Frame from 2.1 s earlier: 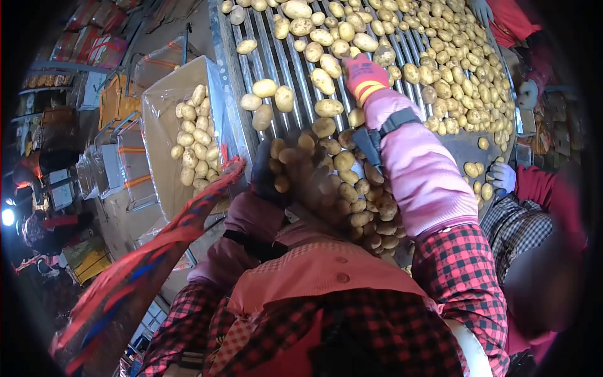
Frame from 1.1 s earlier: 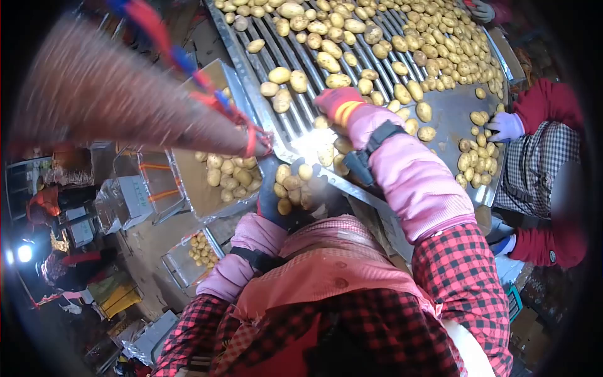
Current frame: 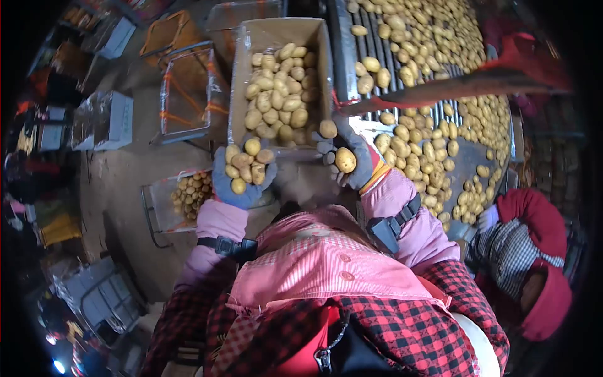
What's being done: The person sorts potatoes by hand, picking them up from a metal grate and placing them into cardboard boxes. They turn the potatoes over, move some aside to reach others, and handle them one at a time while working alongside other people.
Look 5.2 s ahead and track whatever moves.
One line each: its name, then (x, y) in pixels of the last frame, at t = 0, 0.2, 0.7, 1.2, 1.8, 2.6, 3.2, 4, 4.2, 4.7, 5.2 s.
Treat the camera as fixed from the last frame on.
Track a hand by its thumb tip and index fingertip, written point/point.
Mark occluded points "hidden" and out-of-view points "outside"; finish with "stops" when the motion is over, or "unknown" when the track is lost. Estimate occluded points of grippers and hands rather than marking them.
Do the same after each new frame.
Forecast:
handful of small potatoes: (247, 164) (201, 185) (182, 214) (182, 193) hidden hidden hidden hidden hidden hidden hidden
round yellow potato: (346, 160) (306, 154) (264, 155) (245, 55) outside hidden hidden hidden hidden hidden hidden
small brownish potato: (328, 128) (298, 137) (260, 138) outside hidden hidden hidden hidden hidden hidden hidden
oblong yellow potato: hidden hidden hidden hidden hidden (431, 154) (431, 154) (431, 154) (431, 154) (449, 266) hidden
left hand: (234, 154)/(232, 175) (192, 182)/(188, 196) (173, 213)/(180, 201) (165, 213)/(182, 206) (183, 158)/(199, 141) (427, 122)/(427, 129) (395, 128)/(398, 137) (394, 138)/(397, 147) (400, 143)/(399, 150) (428, 134)/(422, 137) (426, 135)/(423, 137)
right hand: (343, 122)/(318, 133) (314, 137)/(295, 140) (270, 131)/(253, 134) (256, 39)/(240, 45) (282, 110)/(273, 105) (424, 229)/(419, 217) (441, 201)/(447, 191) (429, 168)/(426, 168) (433, 171)/(431, 169) (449, 263)/(450, 260) (437, 203)/(442, 187)

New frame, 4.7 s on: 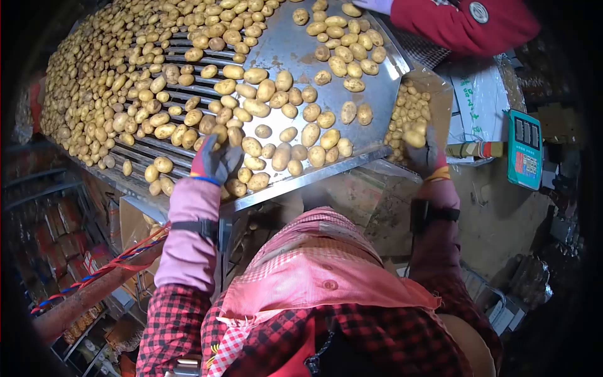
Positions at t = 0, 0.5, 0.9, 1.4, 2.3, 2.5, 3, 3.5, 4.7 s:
oblong yellow potato: hidden hidden hidden hidden hidden hidden (251, 137) (368, 110) hidden
left hand: (213, 135)/(222, 134) (200, 163)/(211, 153) (192, 198)/(200, 187) (196, 206)/(206, 195) (197, 237)/(206, 225) (198, 248)/(207, 236) (192, 204)/(203, 191) (191, 128)/(175, 122) (231, 149)/(218, 130)
right hand: (411, 134)/(412, 125) (318, 121)/(302, 104) (363, 102)/(371, 77) (333, 97)/(338, 74) (235, 196)/(234, 168) (232, 192)/(231, 167) (241, 171)/(239, 159) (352, 119)/(348, 101) (330, 81)/(330, 55)

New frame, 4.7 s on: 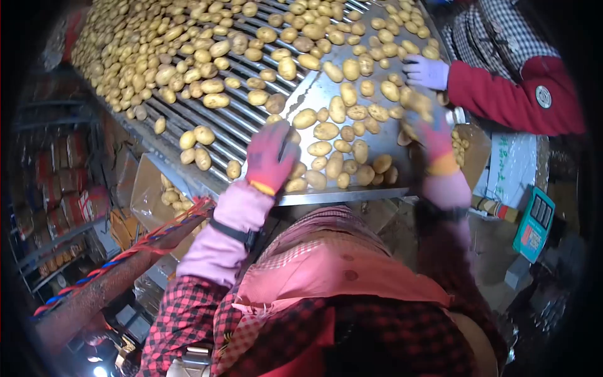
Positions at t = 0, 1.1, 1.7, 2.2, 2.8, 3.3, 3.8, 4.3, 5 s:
few yellow potatoes: (416, 102) (212, 268) (114, 270) hidden hidden hidden hidden hidden hidden
left hand: (295, 149)/(287, 124) (228, 271)/(213, 254) (121, 276)/(122, 268) (229, 215)/(238, 196) (251, 170)/(232, 148) (232, 167)/(218, 153) (235, 171)/(219, 159) (227, 171)/(214, 156) (236, 172)/(223, 155)
right hand: (407, 117)/(414, 91) (226, 270)/(194, 275) (259, 250)/(239, 237) (324, 238)/(321, 219) (332, 148)/(326, 117) (209, 52)/(193, 25) (120, 80)/(121, 64) (145, 87)/(149, 78) (284, 101)/(279, 93)

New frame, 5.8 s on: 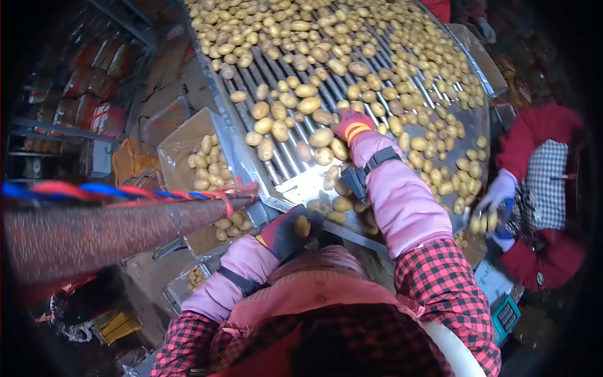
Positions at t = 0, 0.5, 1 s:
small oval potato: (301, 226) (295, 209) (292, 217)
left hand: (302, 212)/(318, 215) (308, 205)/(314, 193) (305, 216)/(303, 196)
right hand: (334, 126)/(343, 114) (306, 100)/(298, 81) (275, 105)/(275, 91)

